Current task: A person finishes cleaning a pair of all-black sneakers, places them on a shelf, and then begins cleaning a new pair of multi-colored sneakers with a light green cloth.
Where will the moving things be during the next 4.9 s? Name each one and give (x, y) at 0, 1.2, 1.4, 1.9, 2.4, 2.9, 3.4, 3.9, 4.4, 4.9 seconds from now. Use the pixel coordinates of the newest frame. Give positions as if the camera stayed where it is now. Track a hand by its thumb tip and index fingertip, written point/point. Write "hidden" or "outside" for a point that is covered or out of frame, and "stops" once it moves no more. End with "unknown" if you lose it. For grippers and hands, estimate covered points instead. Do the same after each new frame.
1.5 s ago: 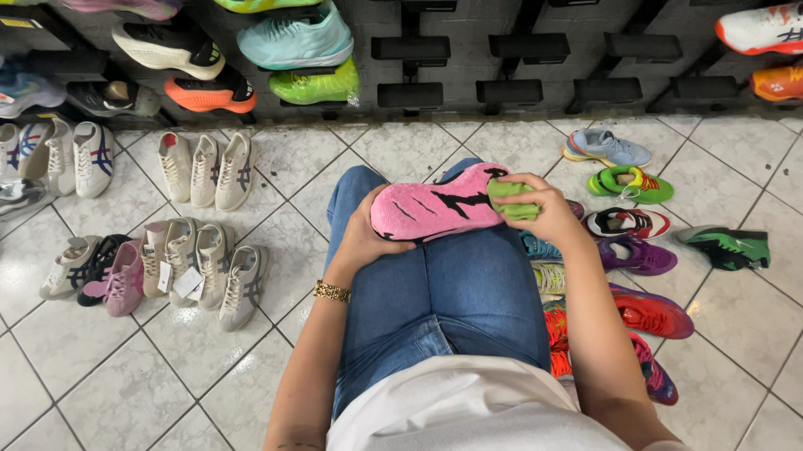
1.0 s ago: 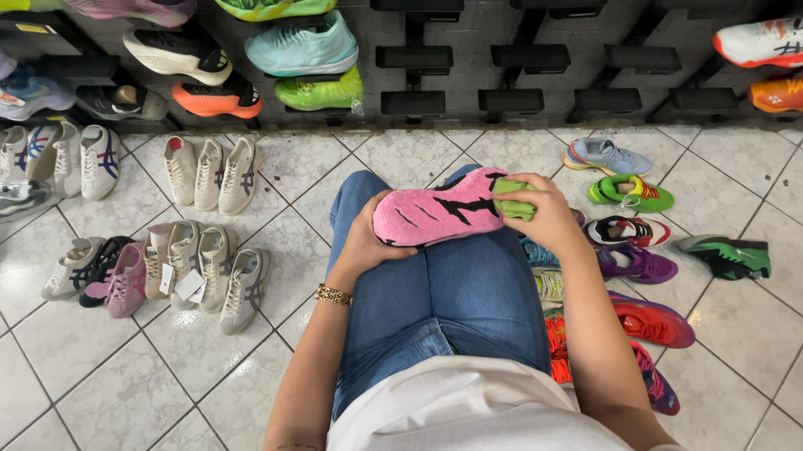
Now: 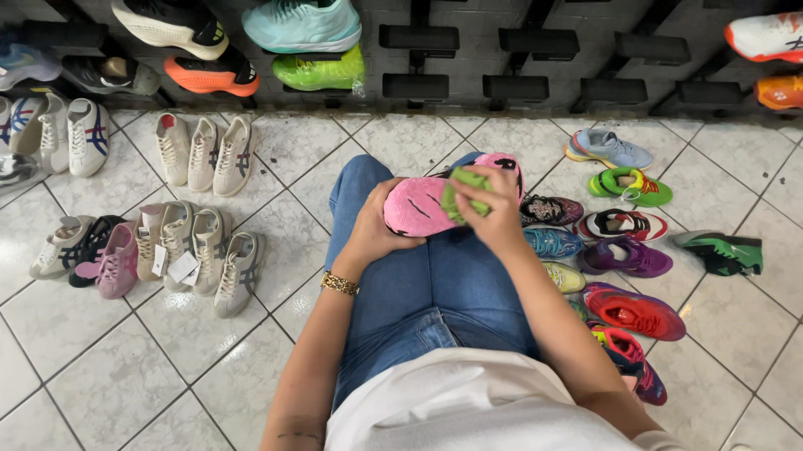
black and pink sneaker: (449, 198) (454, 208) (462, 204) (464, 206) (438, 205) (437, 201) (438, 203) (444, 200) stops
light green cloth: (465, 195) (475, 186) (509, 162) (540, 178) (526, 169) (441, 224) (443, 239) (416, 223) (402, 232) (396, 234)
left hand: (425, 244)/(407, 181) (435, 253)/(418, 195) (438, 254)/(422, 195) (400, 215)/(417, 213) (401, 230)/(346, 174) (399, 237)/(358, 172) (397, 239)/(355, 171) (399, 251)/(354, 170) (398, 257)/(352, 172) (402, 257)/(339, 176)
right hand: (458, 193)/(453, 180) (467, 180)/(484, 160) (497, 153)/(515, 141) (548, 162)/(547, 165) (509, 163)/(544, 149) (436, 228)/(437, 212) (447, 240)/(446, 228) (420, 242)/(410, 229) (419, 229)/(414, 241) (412, 238)/(400, 237)

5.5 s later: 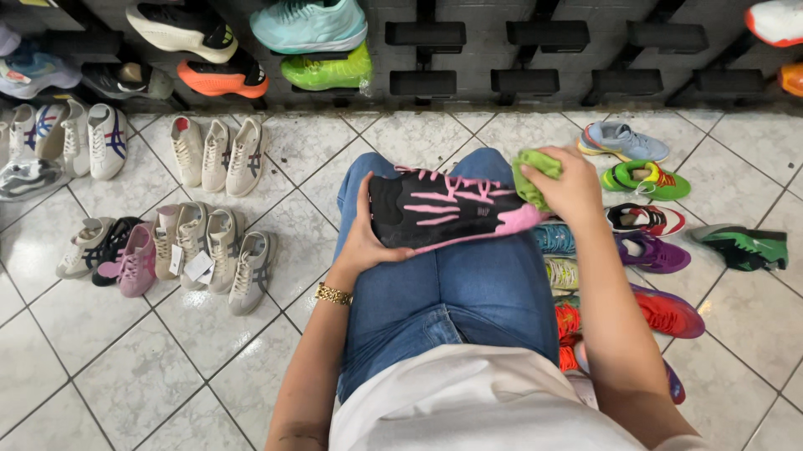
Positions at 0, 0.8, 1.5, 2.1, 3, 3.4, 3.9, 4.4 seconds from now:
black and pink sneaker: (454, 208) (458, 199) (449, 206) (445, 202) (443, 200) (436, 206) (436, 204) (442, 200)
light green cloth: (534, 175) (554, 162) (498, 190) (545, 180) (385, 206) (467, 178) (478, 155) (370, 199)
left hand: (417, 258)/(369, 171) (421, 240)/(387, 182) (414, 249)/(388, 194) (388, 238)/(363, 189) (392, 265)/(339, 180) (389, 262)/(346, 178) (386, 261)/(344, 181) (392, 264)/(347, 179)
right hand: (520, 171)/(533, 153) (542, 139)/(564, 124) (479, 180)/(496, 165) (538, 157)/(551, 156) (372, 210)/(377, 194) (450, 173)/(459, 158) (469, 164)/(459, 160) (377, 208)/(372, 216)

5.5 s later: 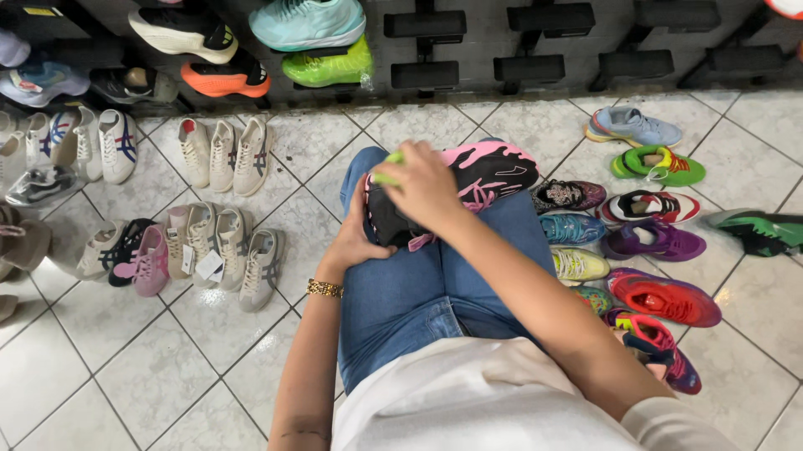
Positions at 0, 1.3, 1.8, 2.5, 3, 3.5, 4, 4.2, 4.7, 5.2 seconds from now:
black and pink sneaker: (449, 189) (450, 196) (445, 196) (445, 201) (429, 195) (435, 191) (440, 193) (442, 198) (438, 195) (456, 215)
light green cloth: (388, 169) (408, 162) (429, 171) (553, 195) (539, 154) (398, 186) (384, 206) (398, 240) (474, 173) (538, 179)
left hand: (396, 251)/(363, 172) (416, 240)/(381, 170) (413, 232)/(382, 170) (410, 248)/(377, 182) (388, 198)/(334, 174) (402, 234)/(358, 162) (401, 244)/(347, 165) (405, 250)/(350, 167) (406, 246)/(349, 164) (418, 248)/(351, 157)
right hand: (383, 183)/(377, 174) (395, 177)/(382, 152) (421, 171)/(416, 151) (557, 177)/(565, 171) (544, 143)/(555, 132) (395, 196)/(387, 175) (392, 210)/(384, 191) (383, 226)/(384, 222) (472, 175)/(462, 152) (533, 163)/(535, 159)

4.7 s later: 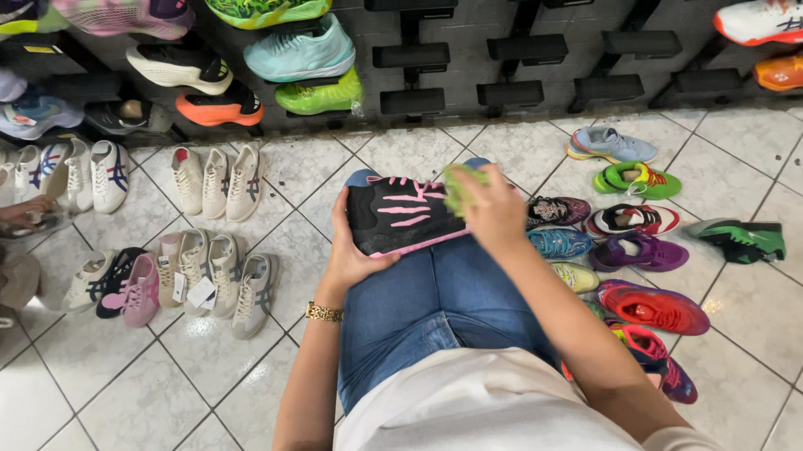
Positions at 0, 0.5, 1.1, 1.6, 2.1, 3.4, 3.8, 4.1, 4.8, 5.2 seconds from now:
black and pink sneaker: (429, 212) (447, 229) (431, 203) (438, 215) (440, 228) stops
light green cloth: (462, 189) (523, 194) (498, 195) (513, 165) (521, 173) (405, 250) (434, 208) (371, 227) (467, 189) (500, 186)
left hand: (400, 261)/(343, 185) (412, 263)/(344, 178) (399, 248)/(377, 190) (374, 227)/(379, 213) (390, 285)/(395, 252) (391, 284)/(347, 195) (391, 281)/(344, 196) (391, 280)/(338, 198) (395, 280)/(386, 212) (380, 296)/(382, 207)
right hand: (460, 191)/(450, 171) (518, 178)/(519, 175) (486, 190)/(496, 175) (502, 160)/(513, 146) (503, 169)/(520, 147) (388, 254)/(390, 238) (422, 207)/(423, 189) (362, 227)/(363, 211) (454, 178)/(458, 164) (483, 172)/(494, 160)

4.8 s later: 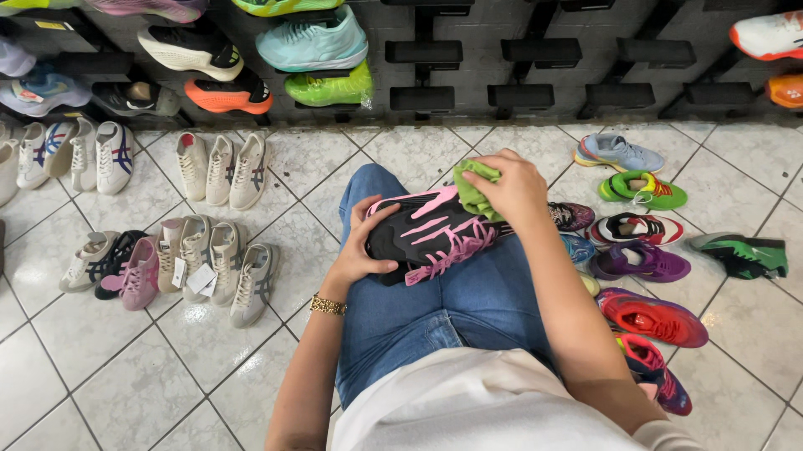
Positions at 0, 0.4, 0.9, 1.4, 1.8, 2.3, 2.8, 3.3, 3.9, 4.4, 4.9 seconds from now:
black and pink sneaker: (440, 232) (445, 231) (447, 215) (473, 202) (475, 195) (477, 172) (418, 166) (408, 203) (441, 220) (440, 218) (434, 216)
light green cloth: (477, 188) (510, 188) (535, 194) (556, 137) (458, 122) (484, 147) (466, 225) (531, 203) (541, 199) (539, 195) (488, 226)
left hand: (399, 276)/(395, 207) (384, 290)/(391, 201) (405, 270)/(382, 185) (457, 241)/(421, 147) (485, 206)/(453, 136) (389, 179)/(441, 109) (388, 162)/(359, 142) (386, 203)/(344, 177) (405, 200)/(382, 197) (400, 199)/(386, 198) (397, 194)/(383, 199)
right hand: (465, 176)/(470, 163) (494, 172)/(506, 161) (535, 166)/(533, 173) (545, 116)/(557, 104) (468, 133)/(455, 100) (463, 182)/(444, 172) (460, 251)/(455, 247) (534, 203)/(521, 190) (516, 203)/(541, 173) (524, 190)/(544, 176) (475, 227)/(486, 208)

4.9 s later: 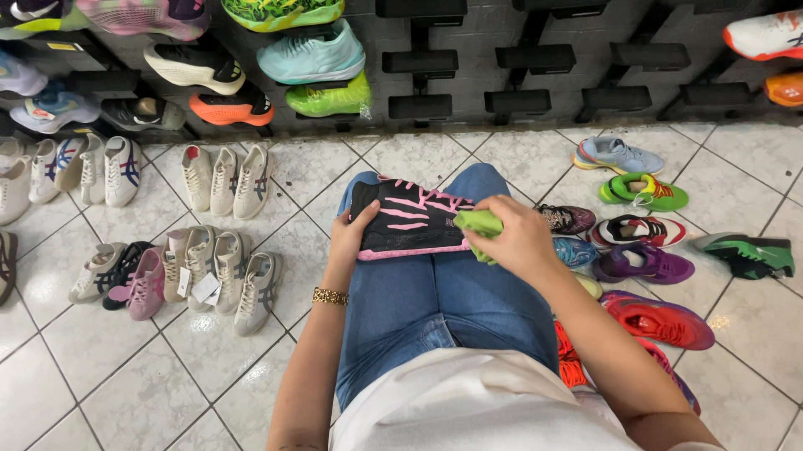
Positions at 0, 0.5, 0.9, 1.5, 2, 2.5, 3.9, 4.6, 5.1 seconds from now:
black and pink sneaker: (427, 222) (434, 228) (434, 206) (434, 212) (441, 212) (435, 211) (459, 221) (458, 199) (474, 200)
light green cloth: (479, 231) (546, 221) (519, 195) (498, 183) (377, 200) (501, 178) (573, 225) (522, 144) (383, 225)
left hand: (389, 201)/(377, 206) (389, 223)/(357, 206) (399, 252)/(373, 198) (398, 241)/(356, 193) (399, 258)/(360, 197) (398, 251)/(366, 190) (349, 185)/(388, 182) (414, 247)/(385, 194) (410, 246)/(393, 212)
right hand: (466, 232)/(476, 213) (519, 209)/(531, 206) (501, 180)/(521, 170) (485, 174)/(504, 163) (371, 208)/(373, 191) (494, 180)/(504, 160) (567, 246)/(563, 191) (503, 137)/(516, 116) (363, 249)/(377, 207)

